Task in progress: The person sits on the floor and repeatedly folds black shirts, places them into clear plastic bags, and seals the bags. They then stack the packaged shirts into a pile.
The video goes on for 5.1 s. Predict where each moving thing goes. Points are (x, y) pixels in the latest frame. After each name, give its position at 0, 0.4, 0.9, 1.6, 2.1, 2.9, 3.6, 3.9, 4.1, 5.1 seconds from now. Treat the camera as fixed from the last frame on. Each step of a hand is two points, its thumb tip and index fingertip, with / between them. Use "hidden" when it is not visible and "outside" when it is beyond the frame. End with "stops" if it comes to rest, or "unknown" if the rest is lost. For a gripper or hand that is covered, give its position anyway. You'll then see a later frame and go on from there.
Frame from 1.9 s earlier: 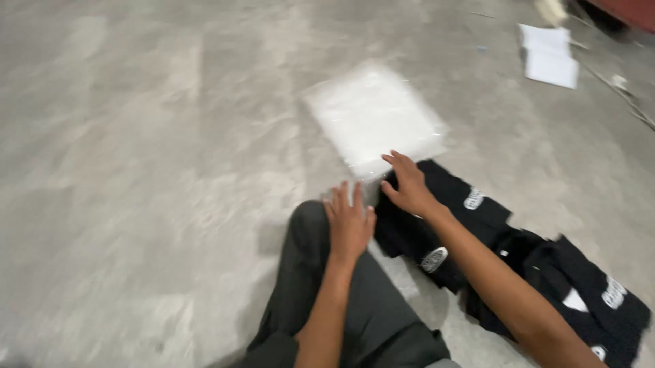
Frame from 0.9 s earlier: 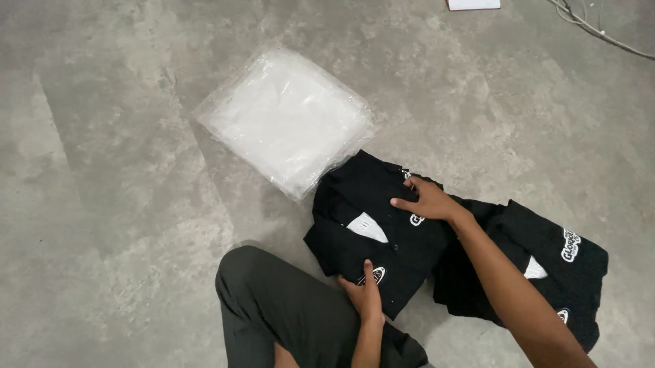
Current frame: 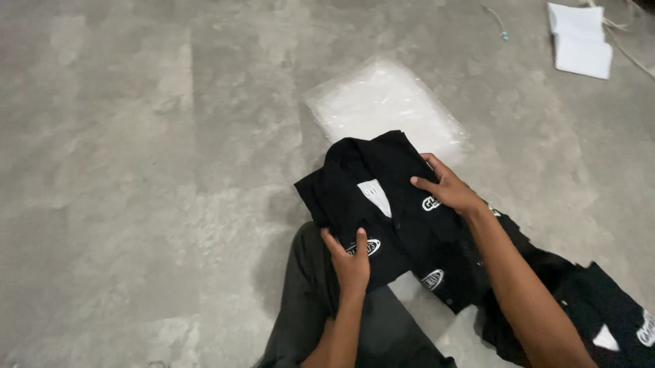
folded black polo shirt: (381, 210) (219, 229) (183, 257) stops
left hand: (364, 230)/(327, 226) (207, 249)/(172, 251) (168, 291)/(143, 288) (276, 202)/(265, 190) (374, 191)/(368, 182) (349, 168)/(334, 163) (330, 177)/(320, 171) (340, 164)/(343, 162) (342, 139)/(344, 136) (334, 128)/(329, 108)
right hand: (409, 184)/(407, 163) (241, 187)/(238, 170) (206, 222)/(205, 203) (323, 170)/(319, 160) (374, 182)/(373, 157) (339, 145)/(338, 150) (392, 136)/(411, 131) (379, 120)/(384, 114) (367, 196)/(348, 140) (377, 157)/(371, 132)

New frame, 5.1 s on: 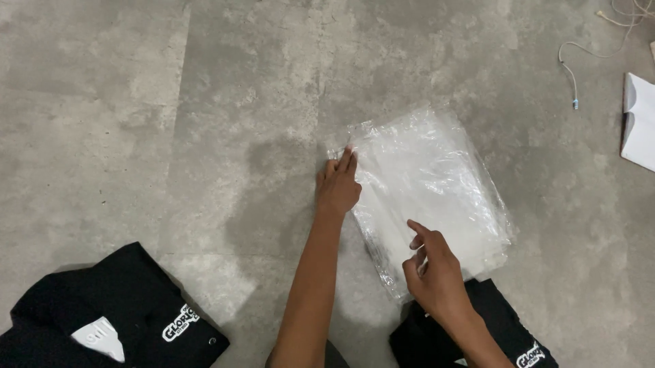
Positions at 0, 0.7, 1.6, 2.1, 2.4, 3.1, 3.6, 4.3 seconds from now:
folded black polo shirt: (113, 322) (113, 322) (113, 322) (113, 322) (113, 322) (143, 341) (154, 345) (80, 284)
clear plastic bag: (414, 202) (377, 247) (186, 332) outside outside outside outside outside
left hand: (355, 183)/(354, 155) (293, 203)/(300, 193) (73, 367)/(67, 336) outside outside outside outside outside
right hand: (412, 259)/(410, 223) (311, 320)/(311, 278) (205, 338)/(220, 297) outside outside (201, 312)/(193, 308) (139, 322)/(182, 282) (157, 298)/(157, 297)

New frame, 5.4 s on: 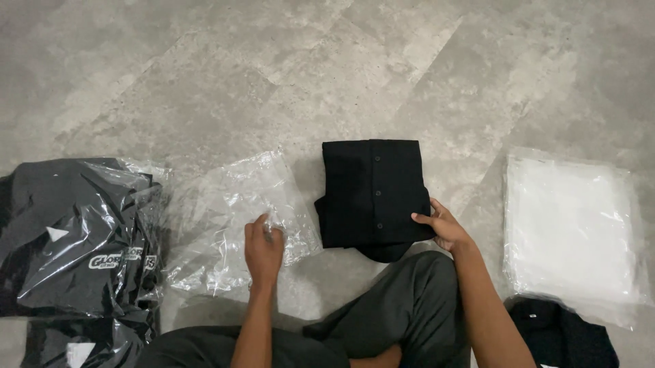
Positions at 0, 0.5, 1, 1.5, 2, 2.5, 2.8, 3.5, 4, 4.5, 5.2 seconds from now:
folded black polo shirt: (375, 198) (379, 195) (379, 197) (380, 197) (387, 192) (387, 206) (383, 209) (368, 219) (343, 230) (329, 237) (308, 238)
clear plastic bag: (242, 223) (237, 224) (237, 224) (237, 224) (237, 224) (237, 224) (239, 225) (270, 178) (263, 174) (251, 176) (239, 186)
left hand: (275, 231)/(268, 217) (336, 206)/(330, 204) (335, 210)/(331, 210) (349, 210)/(339, 213) (384, 214)/(381, 210) (349, 236)/(345, 231) (288, 236)/(270, 219) (298, 224)/(297, 224) (280, 199)/(281, 199) (270, 202)/(271, 201) (269, 214)/(265, 228)
right hand: (411, 214)/(417, 197) (412, 213)/(415, 196) (410, 211)/(416, 195) (401, 206)/(410, 198) (360, 204)/(394, 186) (380, 220)/(401, 195) (376, 226)/(399, 197) (363, 235)/(390, 194) (351, 252)/(365, 204) (334, 256)/(344, 210) (315, 259)/(325, 218)

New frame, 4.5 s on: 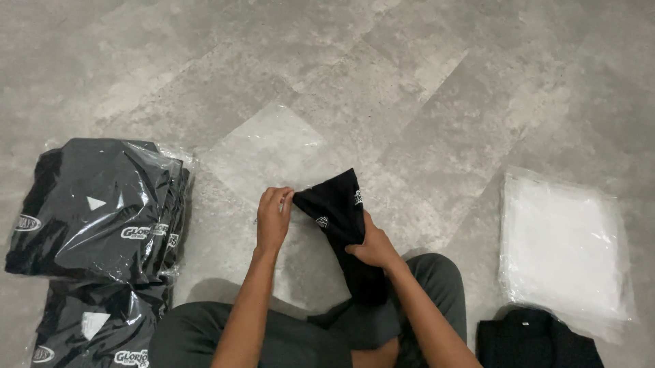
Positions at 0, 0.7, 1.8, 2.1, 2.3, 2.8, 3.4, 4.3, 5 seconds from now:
folded black polo shirt: (345, 227) (324, 227) (323, 224) (325, 211) (322, 204) (325, 208) (328, 210) (289, 172) (293, 178)
clear plastic bag: (276, 169) (266, 175) (271, 175) (290, 171) (298, 170) (302, 174) (307, 178) (291, 173) (295, 179)
left hand: (291, 194)/(292, 193) (290, 203)/(285, 216) (329, 195)/(330, 193) (341, 200)/(343, 198) (350, 212)/(347, 209) (324, 245)/(305, 248) (322, 246)/(320, 249) stops
right hand: (346, 248)/(357, 208) (328, 250)/(339, 214) (330, 248)/(338, 209) (326, 241)/(339, 208) (329, 230)/(338, 215) (328, 226)/(340, 216) (330, 227)/(344, 203) (294, 192)/(313, 155) (314, 201)/(323, 164)

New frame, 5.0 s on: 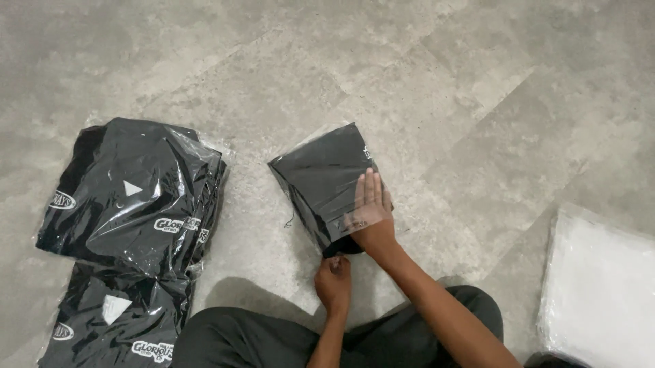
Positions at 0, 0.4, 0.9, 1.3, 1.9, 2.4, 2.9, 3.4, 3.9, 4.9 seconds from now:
folded black polo shirt: (327, 186) (334, 190) (335, 186) (333, 177) (331, 179) (329, 183) (326, 184) (333, 201) stops
clear plastic bag: (330, 188) (335, 193) (336, 189) (334, 182) (333, 185) (330, 187) (329, 192) (335, 209) (331, 203) (331, 203)
left hand: (344, 259)/(345, 264) (344, 261)/(342, 261) (324, 259)/(321, 247) (324, 262)/(327, 251) (321, 265)/(313, 256) (318, 267)/(299, 257) (301, 265)/(297, 260) (301, 273)/(278, 256) (323, 258)/(327, 255) (293, 288)/(321, 263)
right hand: (346, 213)/(362, 176) (314, 234)/(344, 186) (311, 230)/(330, 182) (302, 216)/(326, 173) (327, 217)/(339, 185) (370, 230)/(371, 210) (401, 235)/(399, 236) (406, 261)/(411, 249) (370, 249)/(368, 237) (395, 267)/(370, 258)

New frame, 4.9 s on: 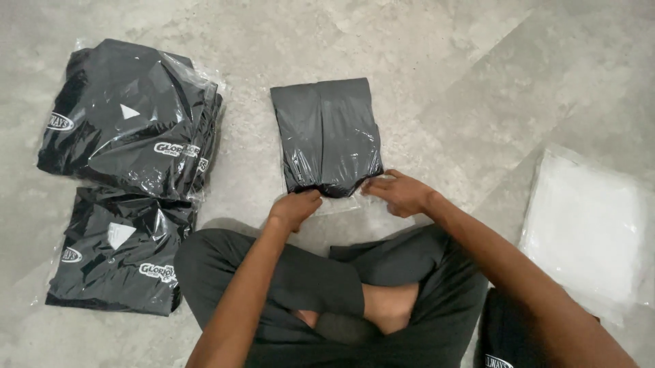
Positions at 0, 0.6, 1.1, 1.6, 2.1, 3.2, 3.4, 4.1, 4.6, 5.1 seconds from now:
clear plastic bag: (327, 142) (326, 143) (324, 137) (325, 139) (328, 134) (326, 135) (327, 134) (327, 129) stops
left hand: (291, 226)/(317, 203) (285, 221)/(301, 208) (295, 210)/(288, 213) (287, 204)/(286, 203) (286, 190)/(287, 194) (287, 187)/(277, 198) (284, 186)/(278, 196) (338, 183)/(334, 140) stops
right hand: (389, 202)/(365, 193) (381, 200)/(382, 198) (390, 191)/(392, 189) (385, 177)/(386, 177) (384, 170)/(386, 169) (390, 175)/(395, 174) (393, 170)/(395, 170) (339, 181)/(333, 142) stops

